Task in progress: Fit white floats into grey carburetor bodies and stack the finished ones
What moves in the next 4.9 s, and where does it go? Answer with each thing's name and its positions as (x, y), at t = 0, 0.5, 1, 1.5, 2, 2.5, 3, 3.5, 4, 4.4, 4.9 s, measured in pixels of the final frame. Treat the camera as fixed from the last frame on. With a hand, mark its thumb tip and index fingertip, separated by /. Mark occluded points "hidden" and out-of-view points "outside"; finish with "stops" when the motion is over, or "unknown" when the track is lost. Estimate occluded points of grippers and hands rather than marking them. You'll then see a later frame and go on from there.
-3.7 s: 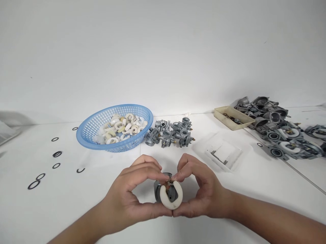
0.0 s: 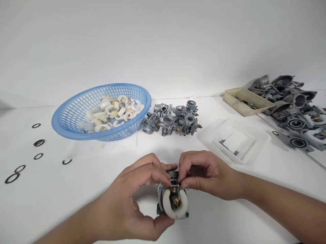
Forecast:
white horseshoe float: (175, 203) (176, 204) (178, 207) (179, 206) (178, 206) (177, 204) (177, 199) (178, 198) (178, 198) (175, 196) (174, 195)
left hand: (167, 214)/(174, 189) (170, 219)/(176, 189) (175, 231)/(176, 194) (175, 224)/(177, 194) (173, 220)/(177, 194) (169, 218)/(178, 192) (170, 209)/(176, 187) (172, 209)/(178, 190) (172, 209)/(178, 189) (168, 210)/(174, 186) (169, 217)/(171, 181)
right hand: (182, 190)/(181, 185) (182, 193)/(182, 186) (185, 198)/(185, 190) (187, 200)/(183, 187) (188, 198)/(182, 190) (195, 227)/(182, 189) (184, 187)/(186, 183) (182, 193)/(185, 183) (183, 192)/(185, 182) (189, 191)/(187, 175) (195, 226)/(170, 166)

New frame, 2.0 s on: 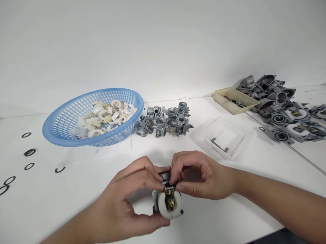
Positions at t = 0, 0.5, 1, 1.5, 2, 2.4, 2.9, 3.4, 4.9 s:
white horseshoe float: (170, 204) (168, 202) (169, 197) (170, 196) (170, 196) (168, 195) (166, 193) (161, 181) (279, 138)
grey carburetor body: (168, 199) (167, 199) (167, 194) (168, 192) (168, 192) (167, 192) (165, 191) (162, 182) (280, 141)
left hand: (166, 218)/(168, 192) (162, 216)/(169, 190) (163, 208)/(168, 186) (165, 207)/(169, 188) (165, 207)/(169, 188) (162, 209)/(166, 185) (162, 215)/(163, 180) (162, 195)/(156, 166) (153, 177)/(152, 165)
right hand: (178, 195)/(173, 188) (185, 221)/(173, 187) (175, 185)/(178, 181) (174, 191)/(177, 181) (174, 190)/(177, 181) (181, 189)/(178, 174) (187, 221)/(162, 166) (167, 224)/(161, 173) (271, 144)/(284, 128)

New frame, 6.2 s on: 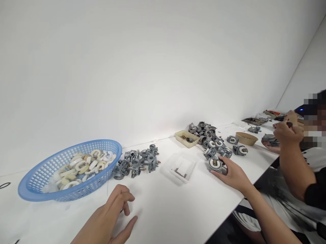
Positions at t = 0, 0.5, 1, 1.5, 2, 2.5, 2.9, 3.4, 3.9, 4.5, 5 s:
white horseshoe float: (215, 163) (215, 165) (223, 157) (228, 153) stops
grey carburetor body: (217, 165) (217, 167) (224, 159) (229, 155) stops
left hand: (133, 215)/(132, 205) (134, 214)/(133, 206) (136, 217)/(134, 206) (137, 217)/(136, 205) (139, 218)/(138, 208) (138, 220)/(138, 208) (138, 221)/(137, 208) (135, 214)/(135, 212) (99, 189)/(99, 183) (33, 200)/(10, 193) (53, 210)/(31, 221)
right hand: (213, 170)/(217, 158) (213, 171)/(218, 159) (218, 160)/(228, 155) (223, 157)/(234, 156) (223, 158)/(237, 157) (224, 158)/(240, 157) stops

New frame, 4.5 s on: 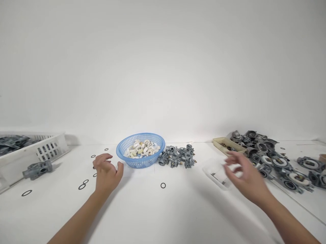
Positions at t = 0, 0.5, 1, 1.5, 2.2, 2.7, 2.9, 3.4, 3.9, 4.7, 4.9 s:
grey carburetor body: (190, 161) (190, 161) (183, 194) (172, 192) (174, 196) (172, 192) (172, 192) (174, 192) (172, 188) (173, 186) (170, 183)
thin metal hinge pin: hidden hidden hidden hidden hidden hidden hidden (190, 175) (200, 206) (185, 188) (182, 184)
left hand: (122, 159)/(115, 152) (131, 167)/(126, 167) (180, 200)/(188, 183) (177, 198)/(174, 181) (174, 206)/(178, 184) (176, 201)/(173, 181) (178, 204)/(173, 182) (180, 206)/(178, 182) (178, 199)/(173, 179) (180, 195)/(175, 179) (179, 191)/(172, 181)
right hand: (225, 166)/(228, 154) (188, 167)/(187, 154) (177, 200)/(178, 182) (207, 163)/(210, 160) (201, 177)/(199, 176) (201, 171)/(201, 174) (204, 169)/(204, 170) (193, 178)/(192, 178) (189, 197)/(187, 193) (189, 215)/(190, 215) (180, 196)/(184, 193)

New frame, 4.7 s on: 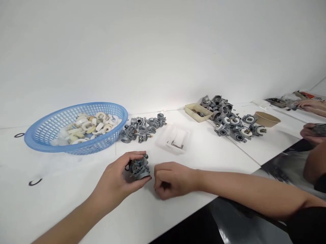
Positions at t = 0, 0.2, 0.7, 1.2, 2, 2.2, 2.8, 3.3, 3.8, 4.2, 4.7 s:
grey carburetor body: (139, 167) (134, 166) (133, 165) (136, 167) (144, 185) (142, 185) (143, 184) (139, 191) (138, 178) (140, 180) (137, 187)
thin metal hinge pin: (154, 165) (150, 162) (141, 154) (151, 149) (149, 169) (150, 167) (148, 173) (148, 167) (147, 170) (147, 169) (146, 176)
left hand: (148, 176)/(141, 159) (146, 173)/(137, 162) (144, 174)/(133, 162) (142, 175)/(134, 157) (154, 199)/(151, 171) (150, 196)/(150, 174) (148, 183)/(128, 177) (145, 193)/(138, 191) (143, 175)/(133, 177) (142, 182)/(144, 162) (149, 190)/(131, 178)
right hand: (159, 191)/(160, 192) (149, 174)/(153, 171) (145, 158)/(146, 157) (154, 149)/(154, 142) (153, 171)/(152, 172) (155, 169)/(155, 169) (153, 177)/(154, 175) (154, 171)/(154, 170) (149, 176)/(152, 173) (149, 176)/(153, 173) (150, 181)/(154, 179)

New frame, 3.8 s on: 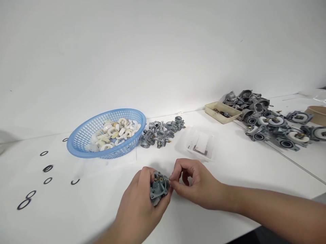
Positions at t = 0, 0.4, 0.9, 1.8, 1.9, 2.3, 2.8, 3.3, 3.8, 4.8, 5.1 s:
grey carburetor body: (159, 188) (162, 190) (160, 198) (162, 199) (162, 199) (162, 199) (163, 197) (159, 200) stops
thin metal hinge pin: (169, 180) (169, 179) (168, 187) (166, 188) stops
left hand: (164, 185)/(155, 185) (165, 193)/(165, 170) (172, 202)/(153, 187) (178, 207)/(161, 187) (178, 209)/(162, 187) (178, 209)/(160, 186) (179, 219)/(160, 183) (141, 174)/(143, 170) (141, 153)/(147, 142) (117, 131)/(112, 126) (118, 144)/(116, 140)
right hand: (172, 186)/(174, 183) (172, 187)/(175, 183) (173, 194)/(177, 192) (170, 195)/(174, 190) (170, 194)/(174, 190) (168, 190)/(172, 187) (169, 189)/(172, 185) (168, 189)/(172, 185) (170, 195)/(168, 186) (173, 200)/(168, 188) (173, 200)/(167, 188)

